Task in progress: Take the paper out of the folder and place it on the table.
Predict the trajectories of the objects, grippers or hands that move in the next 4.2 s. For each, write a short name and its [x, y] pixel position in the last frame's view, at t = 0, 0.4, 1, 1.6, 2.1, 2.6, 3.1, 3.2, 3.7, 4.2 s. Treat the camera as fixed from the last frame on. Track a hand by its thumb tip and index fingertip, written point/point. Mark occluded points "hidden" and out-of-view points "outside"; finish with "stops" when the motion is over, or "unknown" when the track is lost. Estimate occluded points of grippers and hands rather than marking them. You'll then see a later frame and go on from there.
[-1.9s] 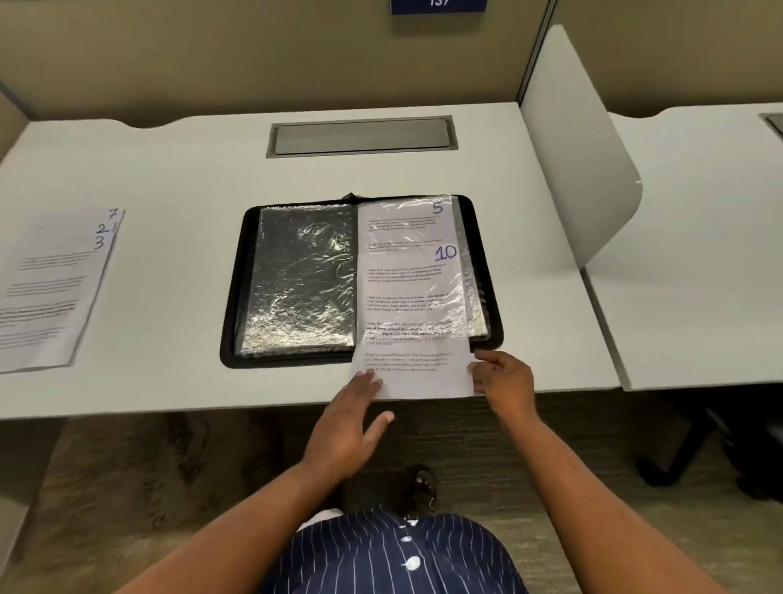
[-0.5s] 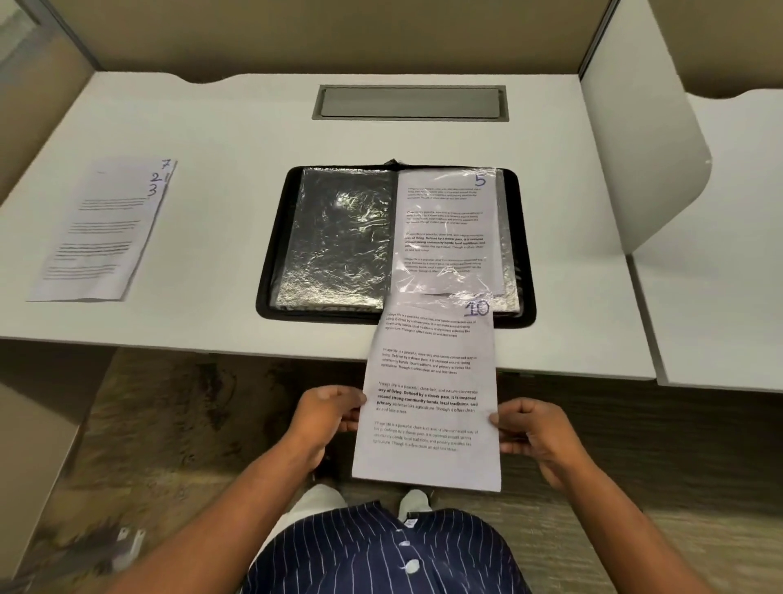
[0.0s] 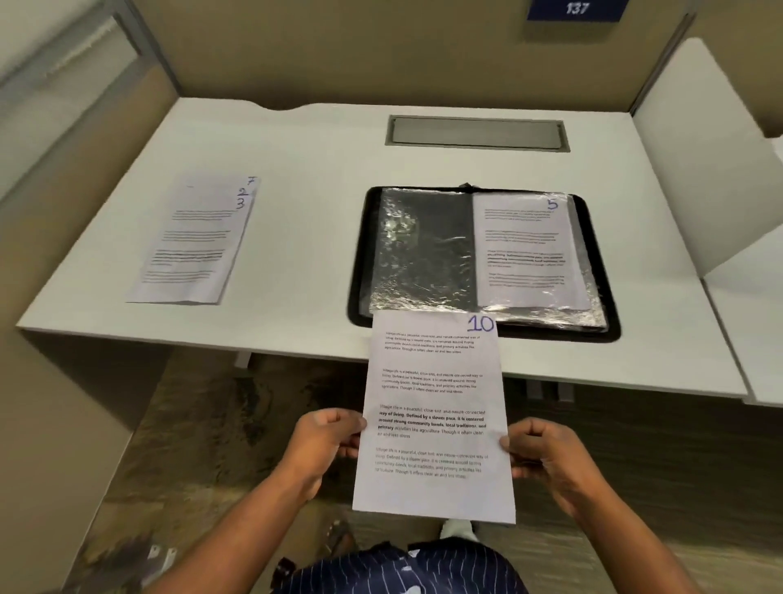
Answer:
printed sheet numbered 10: [434, 410] [306, 382] [218, 288] [192, 272] [189, 269] stops
left hand: [362, 422]/[365, 426] [223, 407]/[229, 408] [143, 309]/[146, 311] [121, 272]/[124, 274] [119, 264]/[120, 267] [155, 273]/[149, 246] [256, 299]/[244, 259] [287, 307]/[274, 265] [390, 315]/[383, 268] [500, 315]/[499, 271]
right hand: [504, 445]/[504, 446] [355, 403]/[354, 404] [266, 287]/[265, 291] [224, 275]/[224, 281] [218, 273]/[218, 280] [226, 280]/[260, 259] [298, 308]/[331, 271] [323, 312]/[356, 274] [426, 314]/[464, 282] [529, 314]/[565, 287]

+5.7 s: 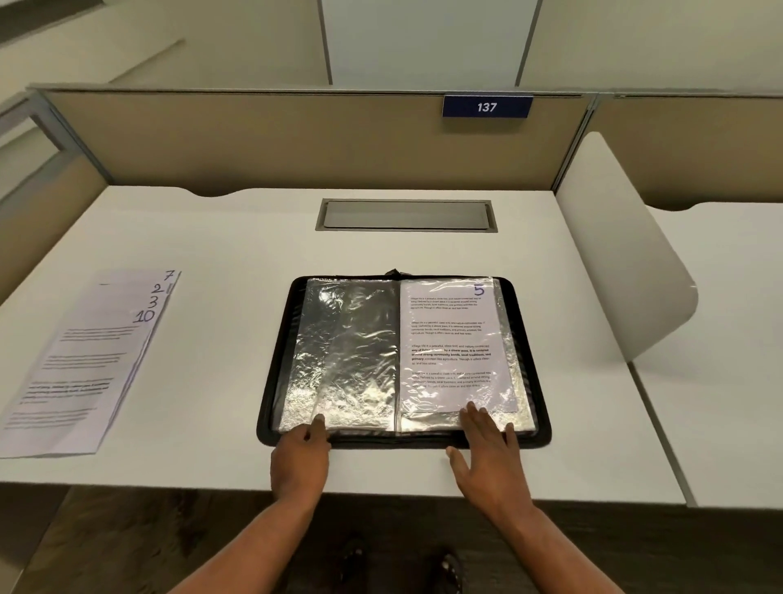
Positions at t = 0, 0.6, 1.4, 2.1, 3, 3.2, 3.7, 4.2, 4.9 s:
printed sheet numbered 5: [454, 344] [454, 344] [454, 344] [458, 386] [459, 442] [459, 464] [469, 470] [463, 524] [244, 537]
left hand: [321, 416]/[333, 440] [436, 432]/[433, 415] [437, 410]/[434, 410] [427, 437]/[396, 386] [413, 493]/[392, 469] [403, 499]/[397, 495] [396, 503]/[397, 506] [390, 519]/[393, 525] [145, 540]/[151, 543]
right hand: [452, 444]/[464, 404] [456, 461]/[466, 421] [439, 461]/[450, 415] [452, 497]/[467, 457] [526, 503]/[529, 493] [532, 531]/[532, 521] [527, 484]/[525, 481] [515, 553]/[515, 551] [292, 562]/[294, 559]

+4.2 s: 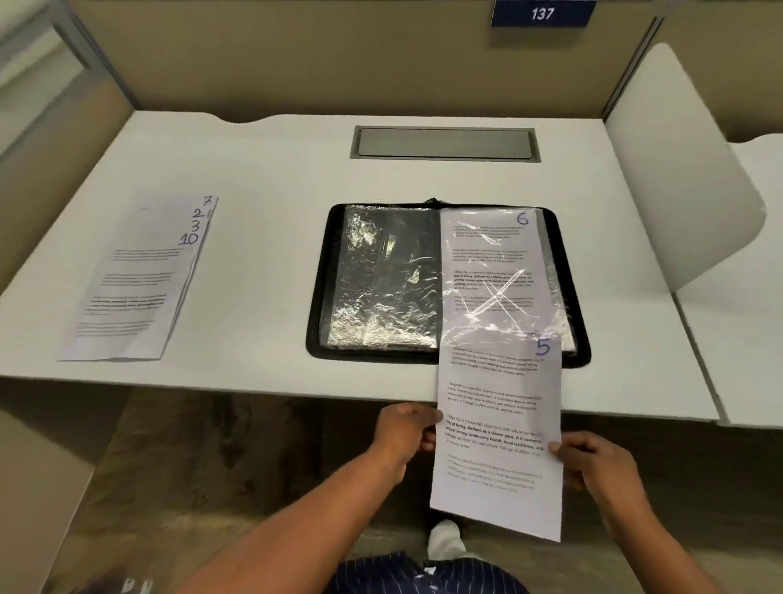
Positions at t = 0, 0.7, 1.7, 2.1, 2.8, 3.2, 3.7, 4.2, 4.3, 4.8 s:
printed sheet numbered 5: [499, 429] [295, 428] [139, 315] [130, 312] stops
left hand: [434, 418]/[436, 424] [216, 422]/[221, 426] [66, 315]/[68, 313] [59, 311]/[60, 309] [51, 302]/[48, 287] [73, 324]/[61, 281] [169, 350]/[156, 300] [281, 365]/[272, 310] [306, 356]/[301, 303] [421, 346]/[425, 303]
right hand: [552, 450]/[551, 449] [349, 444]/[350, 443] [177, 321]/[182, 311] [157, 316]/[160, 306] [150, 310]/[173, 296] [136, 328]/[183, 295] [225, 356]/[275, 319] [335, 366]/[385, 332] [352, 358]/[402, 325] [431, 330]/[473, 304]

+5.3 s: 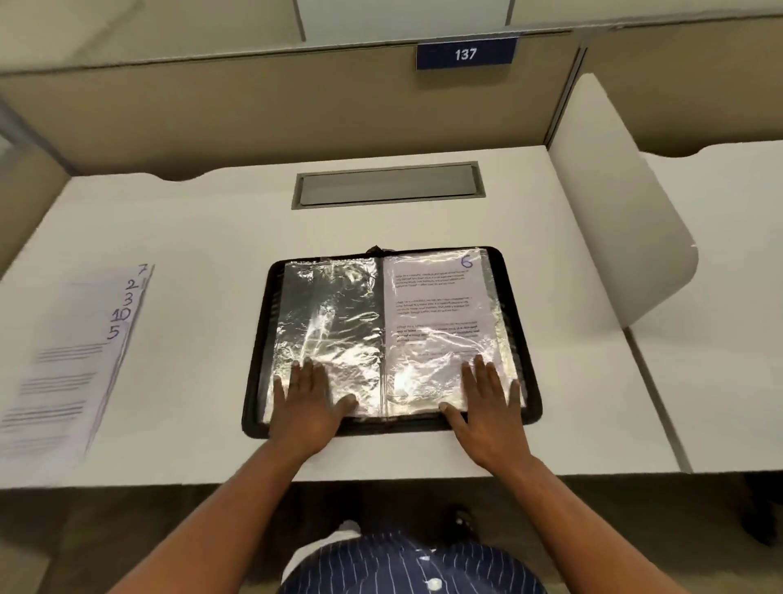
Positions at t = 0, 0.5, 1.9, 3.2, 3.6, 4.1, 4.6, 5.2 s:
clear plastic sleeve: [447, 328] [447, 328] [450, 330] [442, 330] [345, 318] [326, 341] stops
left hand: [350, 393]/[316, 363] [393, 412]/[363, 372] [432, 402]/[423, 414] [372, 397]/[372, 402] [372, 466]/[366, 452] [415, 446]/[414, 415] [430, 400]/[422, 412] [425, 396]/[422, 397]
right hand: [446, 402]/[468, 361] [470, 422]/[487, 376] [473, 440]/[487, 400] [397, 414]/[392, 355] [342, 449]/[306, 392] [422, 421]/[408, 377] [479, 433]/[482, 399] [454, 449]/[445, 411]

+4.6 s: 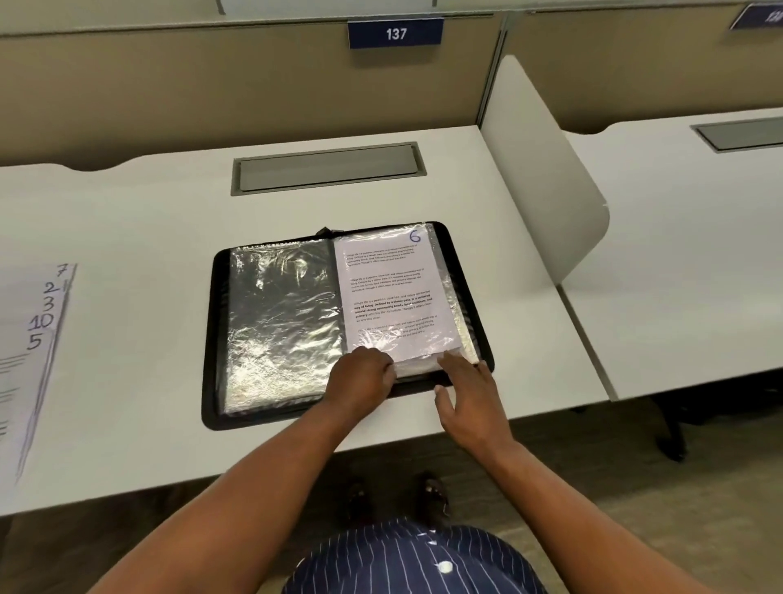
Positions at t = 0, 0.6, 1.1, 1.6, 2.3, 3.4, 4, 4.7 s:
printed sheet numbered 6: [398, 294] [398, 294] [396, 301] [405, 332] [421, 408] [414, 507] [259, 489] [141, 358]
left hand: [391, 365]/[385, 377] [386, 360]/[383, 363] [389, 374]/[381, 360] [384, 403]/[331, 362] [369, 451]/[349, 444] [342, 522]/[346, 523] [170, 530]/[176, 527] [64, 376]/[61, 376]
right hand: [438, 388]/[438, 357] [417, 405]/[406, 372] [403, 411]/[416, 366] [460, 396]/[467, 378] [495, 463]/[494, 457] [482, 499]/[480, 502] [324, 483]/[327, 477] [186, 340]/[184, 336]

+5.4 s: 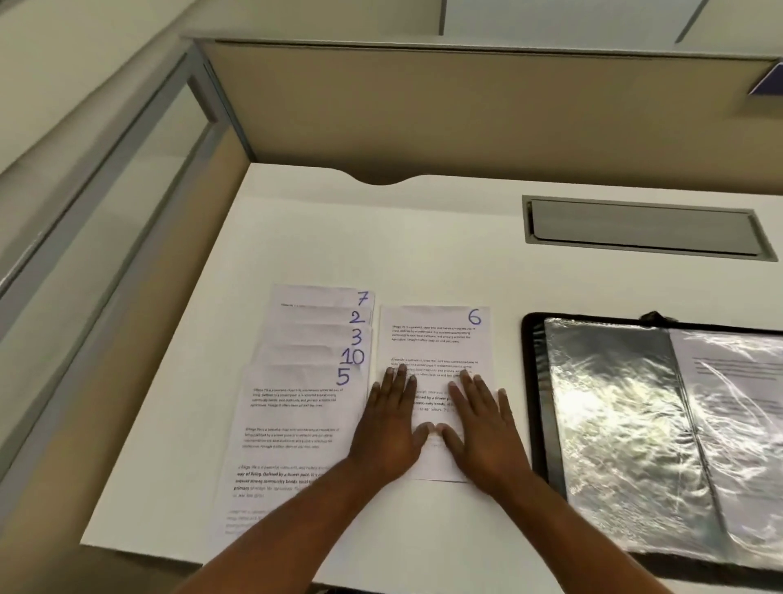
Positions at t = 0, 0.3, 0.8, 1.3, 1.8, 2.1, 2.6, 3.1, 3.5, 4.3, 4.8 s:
clear plastic sleeve: [740, 441] [740, 441] [740, 441] [740, 441] [740, 441] [740, 441] [699, 413] [621, 427] [620, 435] stops
left hand: [430, 420]/[411, 373] [426, 414]/[410, 367] [428, 418]/[409, 370] [560, 480]/[534, 418] [774, 567]/[734, 492] outside/[743, 507] outside/[728, 475] [668, 524]/[633, 460] outside outside outside
right hand: [443, 424]/[454, 384] [440, 419]/[454, 376] [441, 419]/[459, 371] [575, 482]/[596, 427] outside outside outside/[749, 559] outside outside outside outside

